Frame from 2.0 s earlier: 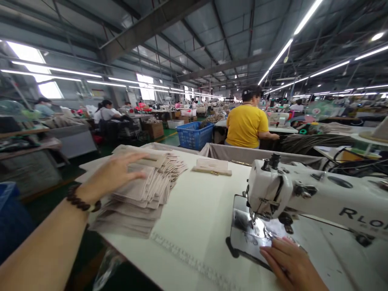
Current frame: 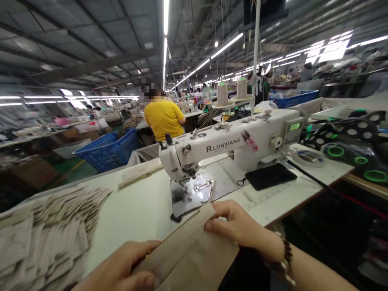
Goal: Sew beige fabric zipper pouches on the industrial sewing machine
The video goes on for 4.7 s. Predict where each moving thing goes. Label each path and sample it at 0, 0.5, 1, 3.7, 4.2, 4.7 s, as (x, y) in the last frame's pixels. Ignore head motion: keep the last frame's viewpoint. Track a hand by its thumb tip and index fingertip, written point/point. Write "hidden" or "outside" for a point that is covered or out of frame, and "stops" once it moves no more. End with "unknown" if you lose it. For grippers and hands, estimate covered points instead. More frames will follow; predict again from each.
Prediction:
beige zipper pouch: (191, 255) (175, 267) (169, 269) (163, 261) (162, 251) (163, 252)
left hand: (156, 277)/(169, 242) (183, 224)/(186, 212) (182, 217)/(185, 217) (183, 204)/(181, 209) (181, 200)/(178, 206) (181, 201)/(180, 208)
right hand: (202, 226)/(203, 234) (191, 227)/(205, 239) (191, 226)/(204, 237) unknown

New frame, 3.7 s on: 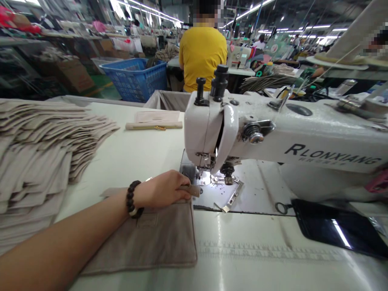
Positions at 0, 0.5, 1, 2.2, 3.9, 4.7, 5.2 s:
beige zipper pouch: (149, 226) (142, 235) (142, 237) (170, 190) (170, 186) (168, 179) (163, 177)
left hand: (191, 195)/(185, 198) (193, 197)/(184, 200) (192, 198)/(186, 202) (198, 166)/(201, 164) (196, 163)/(202, 163) (195, 158)/(200, 160) (189, 201)/(193, 186)

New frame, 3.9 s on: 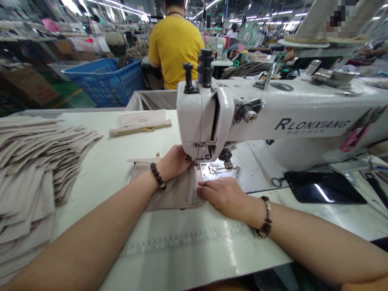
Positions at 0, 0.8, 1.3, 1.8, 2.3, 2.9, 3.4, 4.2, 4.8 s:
beige zipper pouch: (171, 184) (167, 178) (162, 176) (163, 175) (162, 175) (163, 177) (162, 176) (163, 158) (162, 157)
metal swing-away seam guide: (236, 173) (236, 173) (232, 185) (215, 170) stops
left hand: (192, 158)/(198, 157) (190, 153)/(195, 154) (193, 194)/(193, 180) (192, 186)/(196, 184) (197, 194)/(201, 191) (201, 200)/(202, 195) (197, 200)/(203, 194) (192, 176)/(198, 174) (194, 170)/(198, 171)
right hand: (203, 194)/(201, 196) (202, 186)/(198, 186) (230, 199)/(225, 185) (206, 194)/(207, 187) (205, 201)/(211, 203) (209, 201)/(212, 198) (208, 204)/(209, 200) (202, 189)/(205, 184) (203, 189)/(204, 184)

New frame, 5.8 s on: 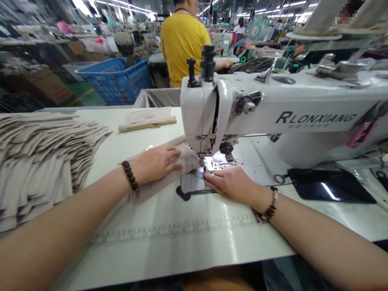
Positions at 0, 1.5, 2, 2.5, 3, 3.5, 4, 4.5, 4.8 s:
beige zipper pouch: (164, 167) (182, 216) (182, 214) (183, 214) (182, 215) (179, 209) (180, 182) (180, 162) (179, 153)
left hand: (185, 169)/(185, 158) (202, 263)/(212, 252) (206, 268)/(212, 253) (210, 274)/(208, 265) (210, 272)/(209, 262) (205, 272)/(212, 251) (202, 220)/(207, 212) (198, 187)/(203, 184) (196, 177)/(202, 174)
right hand: (207, 184)/(208, 179) (221, 288)/(222, 273) (222, 288)/(221, 272) (227, 289)/(222, 272) (225, 271)/(218, 257) (220, 269)/(224, 273) (217, 224)/(212, 221) (208, 194)/(209, 190) (204, 184)/(205, 175)

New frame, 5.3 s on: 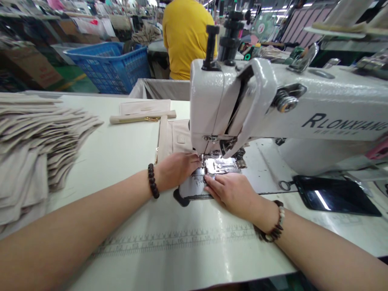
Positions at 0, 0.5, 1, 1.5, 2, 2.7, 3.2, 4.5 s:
beige zipper pouch: (178, 142) (177, 142) (174, 147) (166, 201) (163, 198) (165, 171) (166, 162) (163, 157)
left hand: (196, 167)/(200, 167) (196, 166)/(200, 166) (171, 193)/(180, 166) (193, 218)/(202, 198) (195, 214)/(208, 206) (197, 184)/(206, 178) (194, 173)/(204, 169) (194, 175)/(202, 171)
right hand: (205, 188)/(207, 180) (205, 188)/(207, 180) (208, 190)/(214, 187) (219, 211)/(211, 203) (218, 221)/(220, 223) (212, 183)/(216, 189) (214, 178)/(216, 175) (207, 187)/(207, 172)

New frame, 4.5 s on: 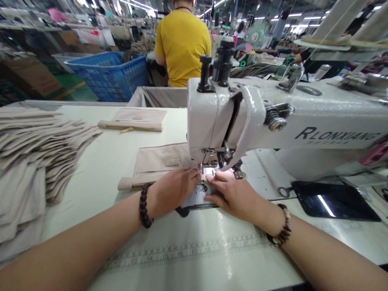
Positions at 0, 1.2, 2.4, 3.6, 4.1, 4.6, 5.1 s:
beige zipper pouch: (162, 167) (155, 171) (146, 123) stops
beige zipper pouch: hidden outside outside hidden (248, 229) (198, 242) (164, 276)
left hand: (193, 184)/(201, 179) (178, 179)/(181, 183) (77, 157)/(89, 127) unknown
right hand: (206, 197)/(206, 181) (216, 190)/(212, 185) (217, 194)/(214, 190) outside/(152, 269) (257, 252)/(232, 238) unknown

